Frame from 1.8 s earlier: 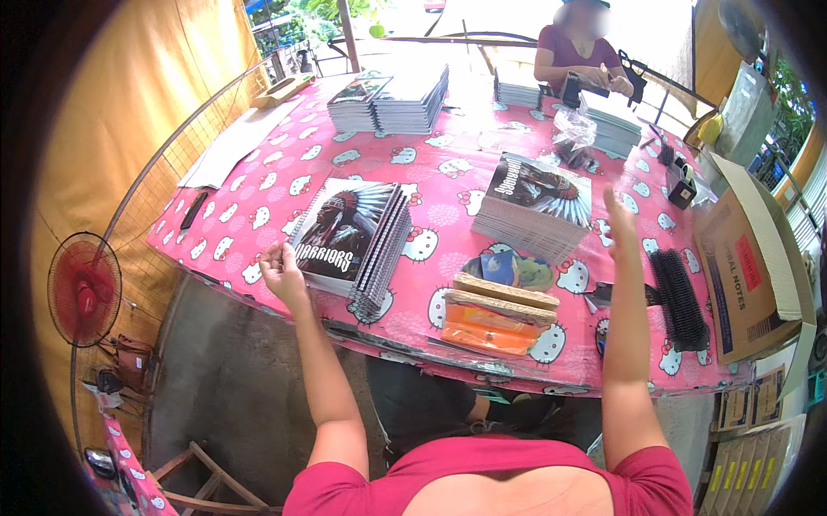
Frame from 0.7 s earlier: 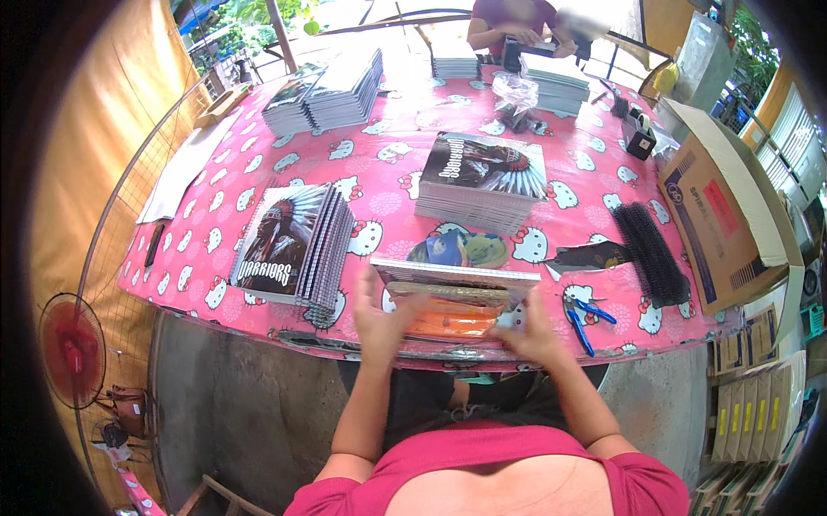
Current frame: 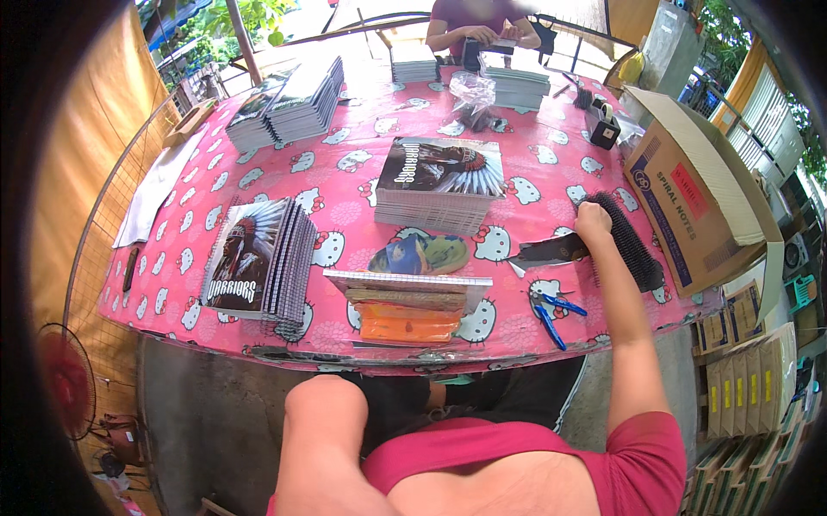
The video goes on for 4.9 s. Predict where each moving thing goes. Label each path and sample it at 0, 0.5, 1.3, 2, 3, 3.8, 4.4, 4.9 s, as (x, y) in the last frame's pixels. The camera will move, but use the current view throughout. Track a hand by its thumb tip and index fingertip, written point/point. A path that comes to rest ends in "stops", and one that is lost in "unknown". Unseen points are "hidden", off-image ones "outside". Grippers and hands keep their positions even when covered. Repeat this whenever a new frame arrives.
Warriors notebook: (408, 289) (408, 289) (411, 286) (409, 289) (411, 290) (417, 287) (417, 280) (323, 273)
blue and green slipper: (420, 254) (420, 254) (420, 254) (421, 252) (503, 222) (426, 239) (402, 234) (442, 256)
black spiral binding coil: hidden (539, 268) (518, 288) (487, 289) (492, 285) (447, 285) (418, 273) (290, 271)
right hand: (578, 218)/(583, 215) (532, 275)/(526, 257) (493, 286)/(498, 268) (449, 253)/(444, 233) (478, 260)/(473, 240) (442, 262)/(419, 233) (433, 249)/(427, 225) (542, 319)/(559, 289)

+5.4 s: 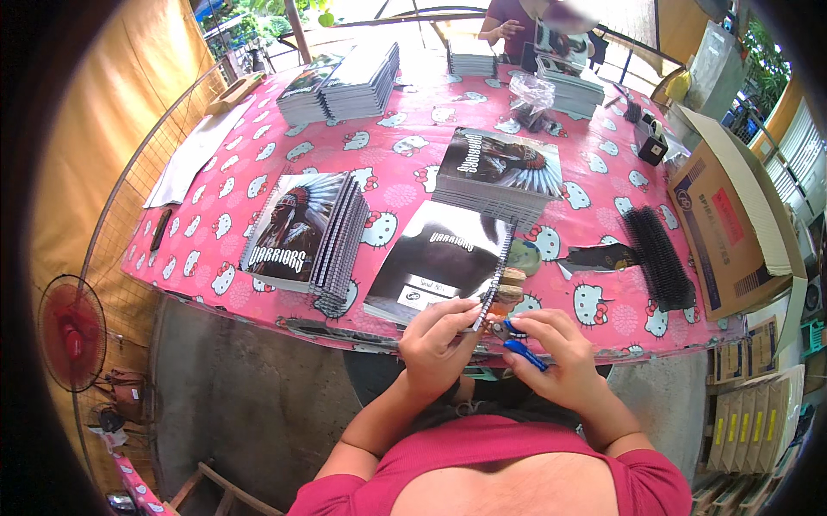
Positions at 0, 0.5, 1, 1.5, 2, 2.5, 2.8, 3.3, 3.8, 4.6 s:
Warriors notebook: (439, 262) (446, 247) (248, 233) (310, 237) (309, 237) (291, 223) stops
Warriors notebook: (503, 161) (503, 161) (503, 161) (503, 161) (500, 162) (510, 240) (509, 249) (485, 265) stops
blue-handled cutting pliers: (517, 342) (531, 322) (611, 310) stops
black spiral binding coil: (496, 273) (447, 239) (256, 219) hidden hidden hidden hidden hidden hidden hidden
left hand: (480, 321)/(476, 309) (415, 273)/(401, 267) (228, 109)/(238, 110) (335, 176)/(335, 171) (336, 171)/(338, 162) (450, 241)/(440, 209) (451, 242)/(429, 196) (530, 286)/(528, 260) (529, 278)/(527, 267) (531, 279)/(527, 268)
right hand: (511, 356)/(519, 322) (538, 326)/(533, 308) (589, 286)/(597, 272) (575, 229)/(581, 221) (547, 176)/(557, 181) (543, 281)/(552, 263) (530, 297)/(533, 282) (615, 229)/(623, 225) (625, 233)/(626, 231) (563, 286)/(565, 269)

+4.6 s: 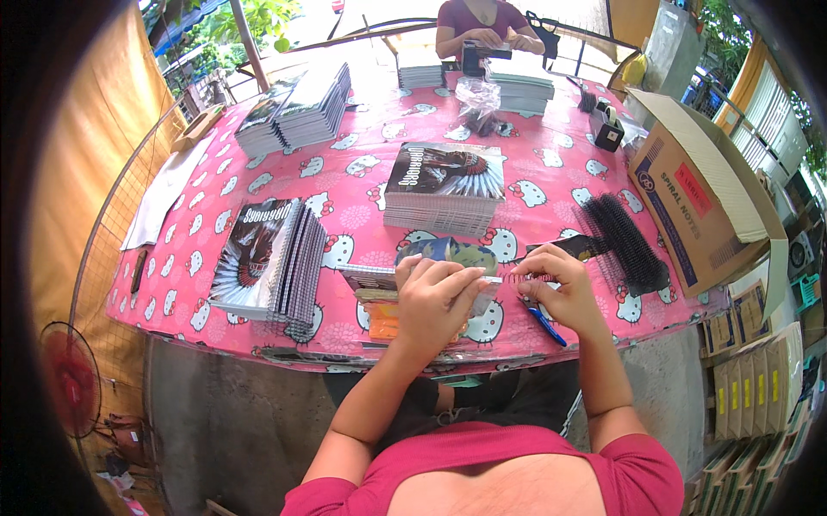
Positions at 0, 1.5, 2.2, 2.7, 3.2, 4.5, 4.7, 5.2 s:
Warriors notebook: (416, 280) (410, 288) (420, 287) (421, 283) (427, 284) (335, 253) (377, 291) (389, 279)
blue and green slipper: (447, 254) (447, 254) (578, 237) (531, 233) (476, 227) (468, 258) stops
blue-handled cutting pliers: (543, 319) (543, 319) (543, 319) (543, 319) (543, 319) (532, 308) (528, 314) (444, 355)
black spiral binding coil: (543, 279) (507, 291) (507, 291) (490, 280) (454, 279) (298, 246) (420, 284) (432, 285)
left hand: (483, 284)/(478, 273) (480, 298)/(472, 283) (467, 293)/(450, 281) (434, 286)/(415, 269) (401, 279)/(374, 261) (305, 311)/(281, 320) (431, 332)/(423, 317) (436, 330)/(427, 326)
right hand: (519, 286)/(518, 269) (492, 265)/(488, 251) (524, 265)/(514, 241) (486, 258)/(487, 236) (459, 258)/(444, 231) (534, 320)/(546, 287) (530, 328)/(538, 302) (473, 355)/(462, 341)

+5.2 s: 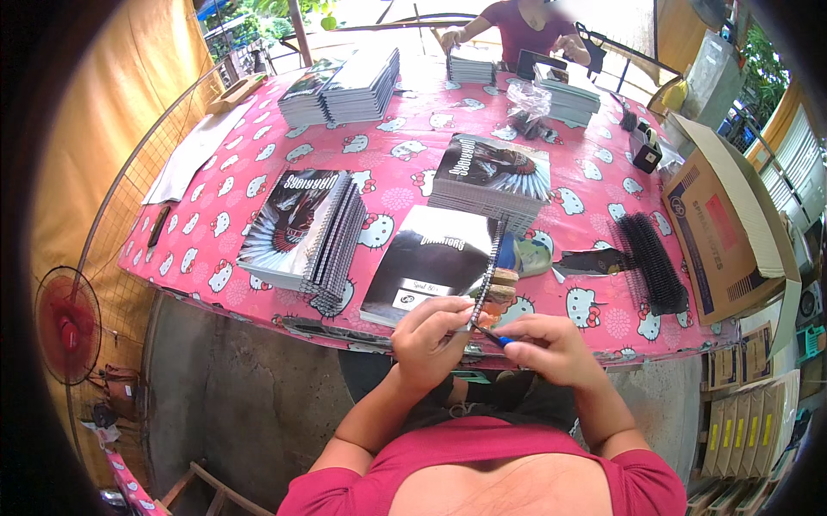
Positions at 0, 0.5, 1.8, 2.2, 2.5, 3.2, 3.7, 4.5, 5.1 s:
Warriors notebook: (433, 263) (278, 174) (295, 219) stops
Warriors notebook: (494, 166) (494, 166) (493, 226) (475, 281) (462, 268) stops
blue-handled cutting pliers: (500, 339) (570, 306) (572, 325) stops
black spiral binding coil: (488, 272) (210, 158) hidden hidden hidden hidden hidden hidden hidden
black spiral binding coil: hidden hidden hidden hidden hidden (576, 286) (571, 293) (543, 291) (531, 286)
left hand: (476, 319)/(470, 314) (202, 231)/(202, 253) (425, 234)/(413, 210) (489, 272)/(473, 209) (517, 288)/(516, 255) (515, 281)/(512, 267) (506, 280)/(497, 269) (506, 289)/(498, 280) (504, 289)/(487, 272)
right hand: (508, 348)/(498, 333) (558, 315)/(570, 297) (534, 267)/(540, 249) (504, 317)/(505, 290) (606, 233)/(614, 226) (543, 287)/(545, 271) (533, 278)/(538, 267) (532, 270)/(536, 257) (554, 275)/(543, 246)

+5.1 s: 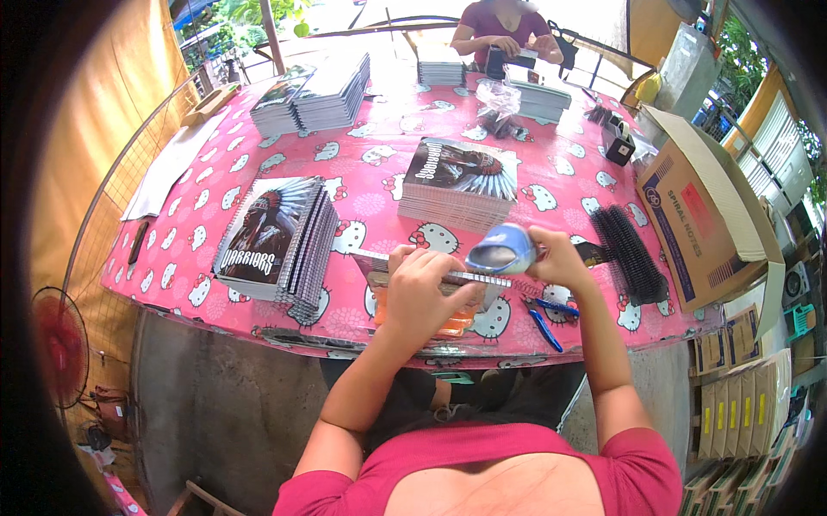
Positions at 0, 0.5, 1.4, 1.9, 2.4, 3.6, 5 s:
Warriors notebook: (432, 275) (439, 280) (435, 269) (433, 270) (407, 271) (260, 192) (264, 225)
Warriors notebook: (463, 169) (463, 169) (463, 169) (463, 169) (463, 169) (463, 169) (483, 184)
blue and green slipper: (501, 250) (483, 239) (417, 229) (446, 238) (470, 246) stops
blue-handled cutting pliers: (545, 319) (545, 319) (545, 319) (545, 319) (523, 324) (548, 309) (557, 305)
black spiral binding coil: (507, 284) (492, 276) (461, 264) (440, 261) (463, 274) (245, 160) hidden
left hand: (478, 288)/(459, 272) (440, 275)/(420, 260) (404, 262)/(370, 230) (388, 251)/(374, 236) (450, 313)/(441, 302) (165, 192)/(151, 193) (369, 221)/(351, 188)
right hand: (529, 271)/(516, 243) (507, 260)/(496, 234) (461, 240)/(447, 211) (479, 264)/(485, 240) (514, 335)/(522, 307) (542, 316)/(557, 297) (525, 218)/(532, 201)

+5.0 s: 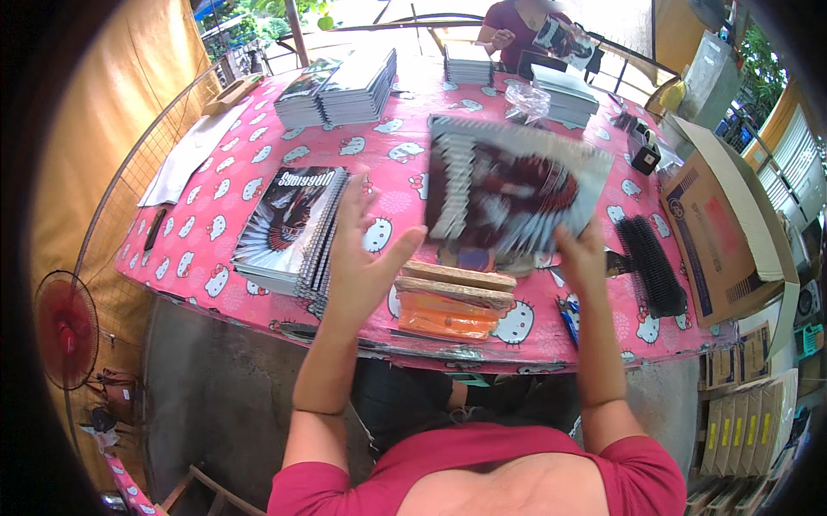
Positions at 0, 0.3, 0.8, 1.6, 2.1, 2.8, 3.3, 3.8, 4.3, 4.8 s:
Warriors notebook: (513, 188) (492, 252) (451, 276) (458, 275) (460, 276) (453, 278) (456, 280) (455, 278) (469, 281) (464, 275)
blue and green slipper: (514, 264) (514, 264) (514, 264) (514, 264) (514, 264) (514, 264) (579, 233) (582, 243) (539, 232) (479, 220)
black spiral binding coil: hidden hidden hidden (591, 275) (581, 287) (563, 296) (547, 298) (532, 289) (508, 280) (487, 268)
left hand: (402, 221)/(385, 186) (414, 244)/(414, 235) (503, 297)/(502, 244) (511, 283)/(507, 271) (517, 284)/(507, 271) (507, 293)/(500, 281) (507, 295)/(493, 280) (473, 282)/(454, 265) (450, 277)/(432, 253) (423, 263)/(376, 226)
right hand: (555, 225)/(562, 208) (528, 295)/(526, 295) (504, 323)/(507, 293) (568, 280)/(567, 262) (548, 291)/(545, 276) (531, 285)/(535, 277) (549, 263)/(547, 241) (561, 271)/(548, 241) (517, 258)/(506, 233) (481, 240)/(469, 212)

